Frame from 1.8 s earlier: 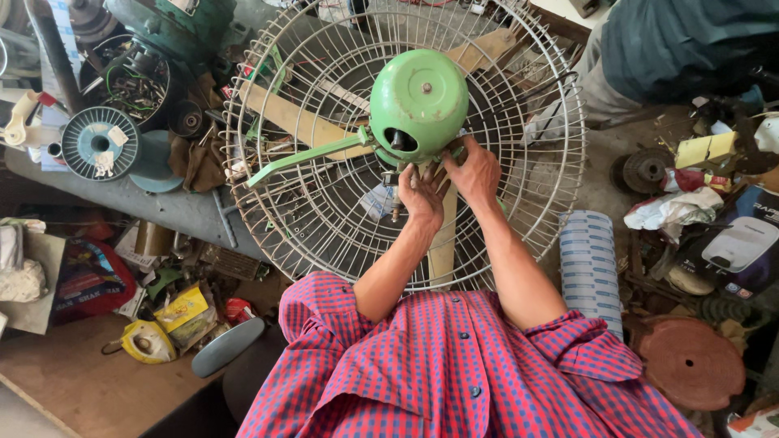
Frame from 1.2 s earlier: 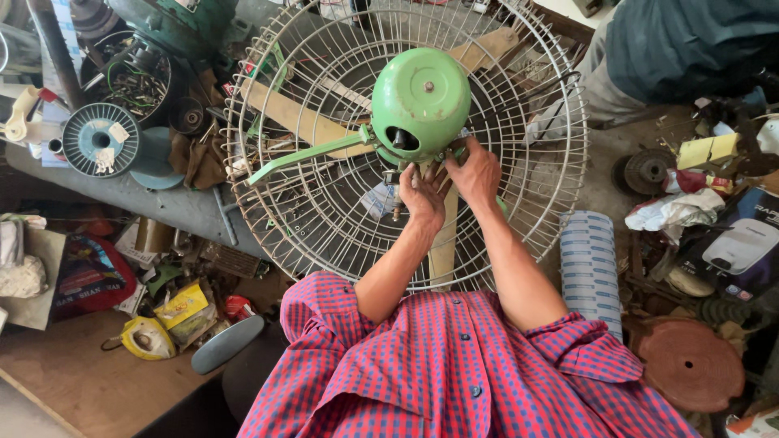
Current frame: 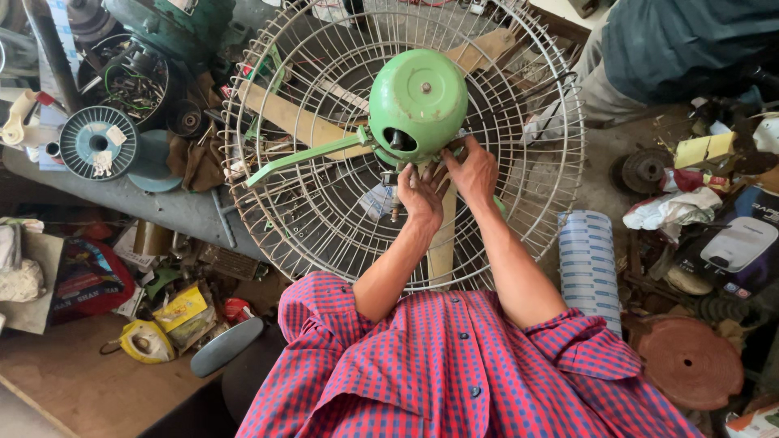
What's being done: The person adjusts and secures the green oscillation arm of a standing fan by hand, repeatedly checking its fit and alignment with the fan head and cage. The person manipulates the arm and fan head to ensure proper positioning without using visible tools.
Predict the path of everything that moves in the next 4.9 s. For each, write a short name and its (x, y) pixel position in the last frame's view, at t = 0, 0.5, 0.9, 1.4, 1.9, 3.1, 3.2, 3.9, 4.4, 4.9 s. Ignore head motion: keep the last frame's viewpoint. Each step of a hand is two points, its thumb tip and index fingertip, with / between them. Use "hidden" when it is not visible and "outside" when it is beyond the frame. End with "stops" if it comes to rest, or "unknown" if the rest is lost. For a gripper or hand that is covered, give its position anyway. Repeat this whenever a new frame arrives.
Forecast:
green metal fan bracket arm: (483, 185) (483, 185) (483, 185) (483, 185) (494, 179) (499, 190) (498, 192) (486, 183) stops
left hand: (409, 168)/(414, 161) (409, 167)/(418, 157) (411, 166)/(416, 160) (430, 167)/(439, 157) (445, 168)/(447, 159) (454, 165)/(450, 160) (454, 165)/(447, 160) (449, 172)/(447, 167) (459, 177)/(453, 166) (448, 189)/(452, 177)
right hand: (443, 151)/(455, 147) (450, 154)/(459, 147) (529, 160)/(519, 161) (547, 186)/(538, 185) (480, 173)/(497, 177) (483, 177)/(501, 177) (481, 176)/(497, 177) (469, 159)/(462, 153) (467, 168)/(466, 161) (482, 154)/(476, 155)

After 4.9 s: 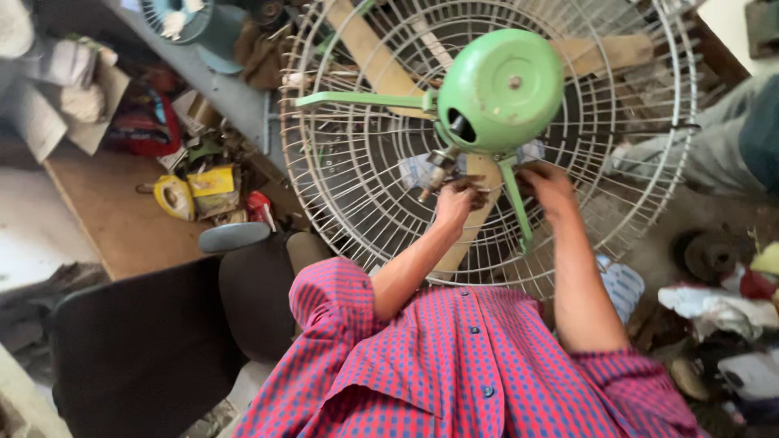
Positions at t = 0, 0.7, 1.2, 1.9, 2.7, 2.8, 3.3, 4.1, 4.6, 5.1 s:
green metal fan bracket arm: (517, 202) (517, 202) (517, 202) (517, 202) (517, 202) (517, 202) (517, 202) (531, 203) (586, 205) (554, 208)
left hand: (474, 192)/(484, 181) (352, 194)/(365, 201) (260, 141)/(260, 147) (266, 109)/(269, 106) (271, 118)/(268, 99) (263, 110)/(260, 98) (233, 138)/(224, 121) (490, 281)/(488, 257) (498, 304)/(496, 285) (511, 279)/(512, 261)
right hand: (524, 171)/(518, 168) (339, 228)/(336, 213) (362, 220)/(373, 205) (391, 234)/(400, 224) (390, 237)/(400, 229) (394, 239)/(404, 231) (490, 261)/(501, 256) (530, 209)/(542, 195) (583, 200)/(596, 193) (552, 212)/(551, 211)

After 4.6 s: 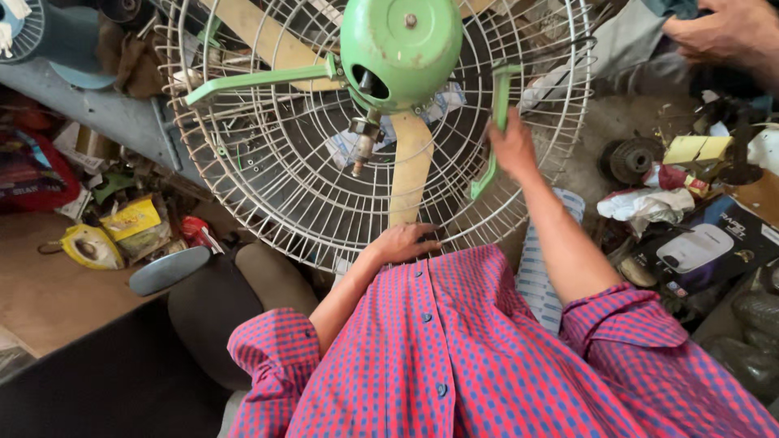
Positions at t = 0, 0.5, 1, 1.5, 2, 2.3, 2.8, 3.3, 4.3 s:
green metal fan bracket arm: (499, 127) (467, 138) (480, 136) (441, 155) (425, 183) (411, 199) (386, 212) (396, 207) (393, 214)
left hand: (438, 244)/(434, 227) (444, 217)/(443, 200) (449, 218)/(457, 202) (446, 225)/(458, 202) (455, 228)/(457, 212) (452, 234)/(452, 220) (454, 227)/(459, 217) (459, 234)/(459, 226) (455, 232)/(466, 228)
right hand: (488, 122)/(498, 111) (456, 140)/(456, 140) (472, 145)/(460, 133) (430, 176)/(427, 159) (424, 205)/(412, 184) (417, 216)/(398, 199) (391, 227)/(372, 209) (404, 217)/(416, 225) (408, 223)/(422, 229)

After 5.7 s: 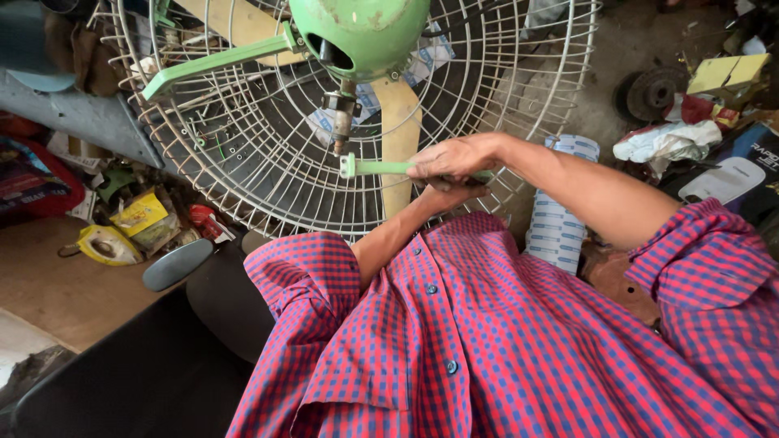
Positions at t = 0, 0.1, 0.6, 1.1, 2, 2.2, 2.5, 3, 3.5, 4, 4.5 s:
green metal fan bracket arm: (402, 168) (404, 171) (423, 92) (456, 88) (457, 143) (451, 156) (442, 164) (409, 183) (405, 188) (401, 189) (443, 106)
left hand: (487, 191)/(484, 181) (487, 192)/(480, 185) (474, 162)/(479, 142) (474, 154)/(490, 147) (476, 172)/(475, 155) (474, 170)/(472, 151) (477, 168)/(477, 154) (482, 183)/(491, 180) (486, 192)/(492, 186) (480, 197)/(493, 191) (480, 181)/(484, 169)
right hand: (410, 171)/(431, 185) (416, 176)/(428, 184) (456, 108)/(434, 117) (492, 107)/(459, 117) (484, 152)/(474, 158) (479, 161)/(467, 165) (468, 166)/(448, 167) (428, 177)/(442, 181) (419, 185)/(433, 189) (420, 186)/(432, 195) (462, 120)/(442, 126)

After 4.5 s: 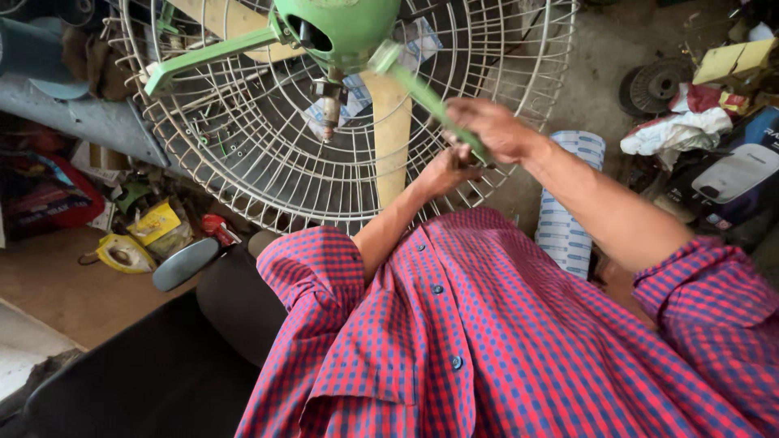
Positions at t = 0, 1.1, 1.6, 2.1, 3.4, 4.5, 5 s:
green metal fan bracket arm: (431, 101) (453, 72) (457, 73) (464, 72) (460, 67) (473, 72) (476, 76)
left hand: (476, 176)/(480, 163) (480, 170)/(484, 130) (483, 169)/(485, 132) (473, 150)/(476, 121) (455, 129)/(452, 93) (453, 124)/(454, 79) (490, 165)/(460, 137)
right hand: (450, 114)/(432, 122) (467, 83)/(456, 70) (424, 47)/outside (434, 45)/outside (455, 97)/(454, 61) (490, 134)/(481, 134) (512, 142)/(480, 129)

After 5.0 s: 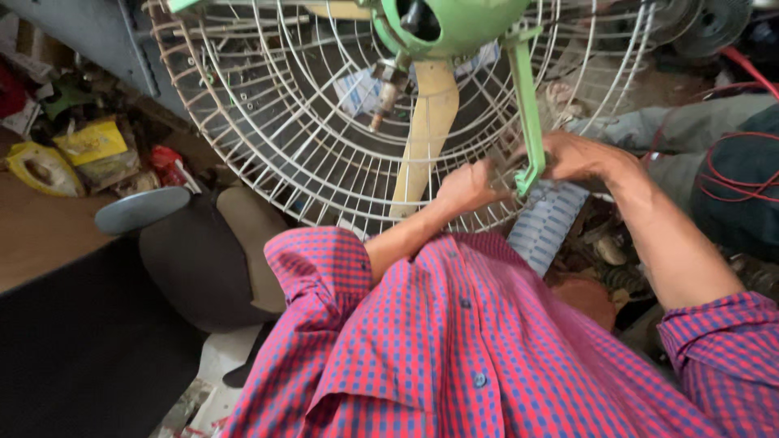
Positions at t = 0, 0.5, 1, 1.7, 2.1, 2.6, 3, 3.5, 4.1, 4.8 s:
green metal fan bracket arm: (528, 109) (518, 104) (506, 106) (508, 104) (505, 107) (511, 108) (509, 108) (496, 106) (493, 105) (490, 100)
left hand: (515, 197)/(491, 161) (507, 193)/(473, 176) (502, 192)/(468, 178) (499, 200)/(477, 188) (498, 200)/(476, 185) (508, 212)/(476, 194) (497, 204)/(476, 187) (483, 194)/(476, 196) (485, 188)/(479, 192) (486, 186)/(479, 192)
right hand: (541, 181)/(516, 160) (536, 175)/(509, 162) (526, 174)/(502, 165) (525, 174)/(502, 168) (521, 179)/(500, 173) (521, 175)/(491, 178) (516, 175)/(495, 173) (517, 183)/(496, 170) (511, 182)/(496, 170) (510, 183)/(495, 167)

